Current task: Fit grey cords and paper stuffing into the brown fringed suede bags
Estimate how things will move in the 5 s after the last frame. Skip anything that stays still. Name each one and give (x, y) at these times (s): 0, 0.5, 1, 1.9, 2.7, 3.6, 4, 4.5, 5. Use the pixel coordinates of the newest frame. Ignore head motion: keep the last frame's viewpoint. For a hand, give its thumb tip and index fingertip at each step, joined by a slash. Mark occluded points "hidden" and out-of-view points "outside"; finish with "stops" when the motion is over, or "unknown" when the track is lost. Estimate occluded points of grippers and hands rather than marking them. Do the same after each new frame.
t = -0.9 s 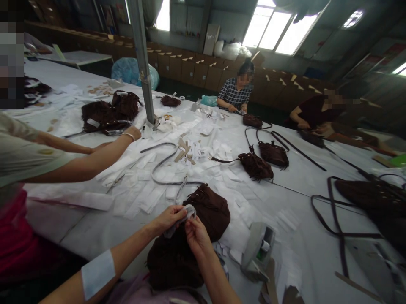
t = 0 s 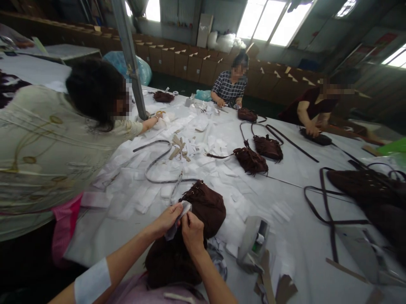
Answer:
coiled grey cord: (183, 209) (184, 213) (184, 214) (190, 211) (185, 202) (182, 203) (178, 205) (184, 214) (188, 223)
left hand: (185, 205)/(185, 212) (187, 215)/(186, 218) (185, 212)/(187, 207) (188, 216)/(190, 216) (184, 203)/(186, 205) (182, 200)/(182, 204) (179, 201)/(178, 210) (184, 212)/(181, 219) (188, 218)/(183, 228)
right hand: (185, 214)/(181, 220) (186, 217)/(183, 227) (186, 219)/(182, 228) (192, 213)/(188, 222) (187, 209)/(184, 210) (181, 212)/(176, 210) (186, 211)/(188, 201) (185, 219)/(188, 205) (191, 227)/(191, 216)

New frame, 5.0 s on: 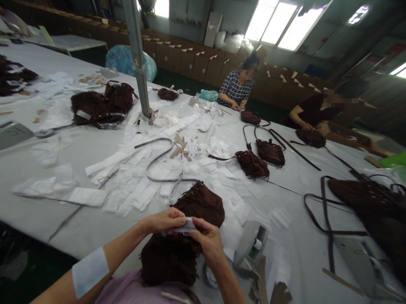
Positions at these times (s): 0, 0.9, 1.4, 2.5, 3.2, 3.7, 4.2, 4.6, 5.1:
coiled grey cord: (187, 225) (185, 225) (187, 222) (181, 206) (183, 230) (182, 224) (180, 225) (182, 227) (179, 230)
left hand: (187, 221)/(182, 230) (189, 216)/(182, 229) (190, 215)/(184, 224) (182, 206)/(184, 208) (186, 227)/(189, 232) (184, 219)/(185, 226) (184, 219)/(186, 225) (182, 223)/(186, 228) (178, 224)/(179, 233)
right hand: (190, 230)/(190, 218) (185, 233)/(187, 213) (191, 225)/(186, 213) (182, 226)/(181, 218) (188, 231)/(183, 226) (187, 223)/(182, 215) (190, 225)/(180, 218) (189, 230)/(179, 221) (182, 233)/(178, 216)

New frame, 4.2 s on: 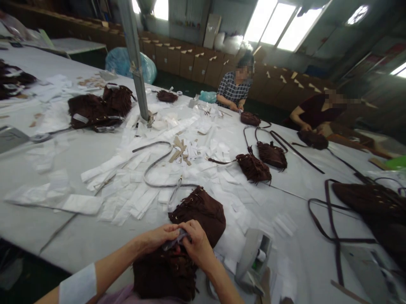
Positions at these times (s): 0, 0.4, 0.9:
left hand: (182, 231)/(184, 236) (180, 235)/(184, 240) (176, 237)/(177, 245)
right hand: (188, 237)/(178, 229) (187, 242)/(177, 232) (179, 247)/(175, 228)

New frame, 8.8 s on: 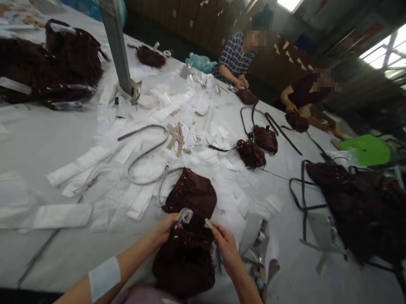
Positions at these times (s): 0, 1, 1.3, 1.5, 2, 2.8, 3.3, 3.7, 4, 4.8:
coiled grey cord: hidden (203, 241) (203, 242) (204, 244) (206, 248) (205, 253) (206, 262) (210, 258) stops
small tan paper strip: (209, 223) hidden hidden hidden (195, 242) (194, 246) (202, 250) (206, 249) hidden hidden
right hand: (214, 226)/(208, 224) (205, 253)/(199, 241) (205, 251)/(199, 244) (205, 255)/(200, 248) (206, 256)/(205, 250) (215, 258)/(210, 254) (211, 255)/(206, 257) (214, 255)/(211, 250) (215, 266)/(210, 257) (210, 262)/(209, 259)

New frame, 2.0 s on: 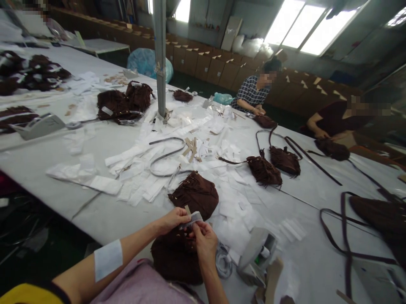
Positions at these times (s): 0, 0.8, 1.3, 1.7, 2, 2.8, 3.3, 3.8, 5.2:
coiled grey cord: (195, 218) (194, 220) (194, 229) (197, 225) (197, 227) (197, 232) (195, 233) (198, 230) (194, 221)
small tan paper strip: (187, 209) (186, 212) (192, 219) (195, 218) hidden hidden (197, 221) (195, 222) hidden
left hand: (193, 217)/(190, 223) (193, 220)/(190, 227) (192, 230)/(189, 231) (193, 227)/(193, 230) (194, 229)/(195, 231) (198, 221)/(194, 226) (196, 231)/(196, 233) (197, 230)/(197, 233) (197, 218)/(194, 222)
right hand: (194, 222)/(195, 223) (201, 226)/(198, 223) (198, 223)/(194, 224) (200, 223)/(199, 220) (200, 232)/(197, 223) (198, 234)/(197, 230) (197, 235)/(197, 232) (199, 229)/(201, 211) (201, 224)/(198, 221)

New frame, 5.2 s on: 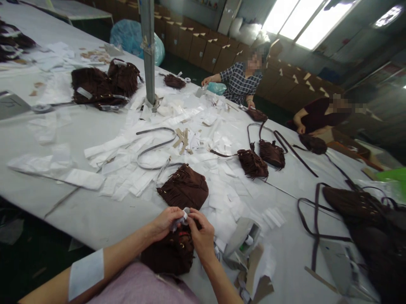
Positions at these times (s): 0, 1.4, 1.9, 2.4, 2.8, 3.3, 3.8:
coiled grey cord: (184, 216) (186, 221) (188, 220) (185, 218) (183, 215) (177, 210) (178, 206)
left hand: (187, 214)/(183, 218) (185, 219)/(182, 223) (188, 220)/(184, 223) (185, 219)/(183, 221) (183, 217)/(180, 221) (178, 208)/(176, 213) (178, 210)/(176, 212)
right hand: (191, 219)/(188, 216) (243, 272)/(237, 280) (206, 244)/(203, 246) (186, 221)/(184, 229) (183, 219)/(182, 225) (195, 216)/(191, 217) (181, 213)/(176, 212)

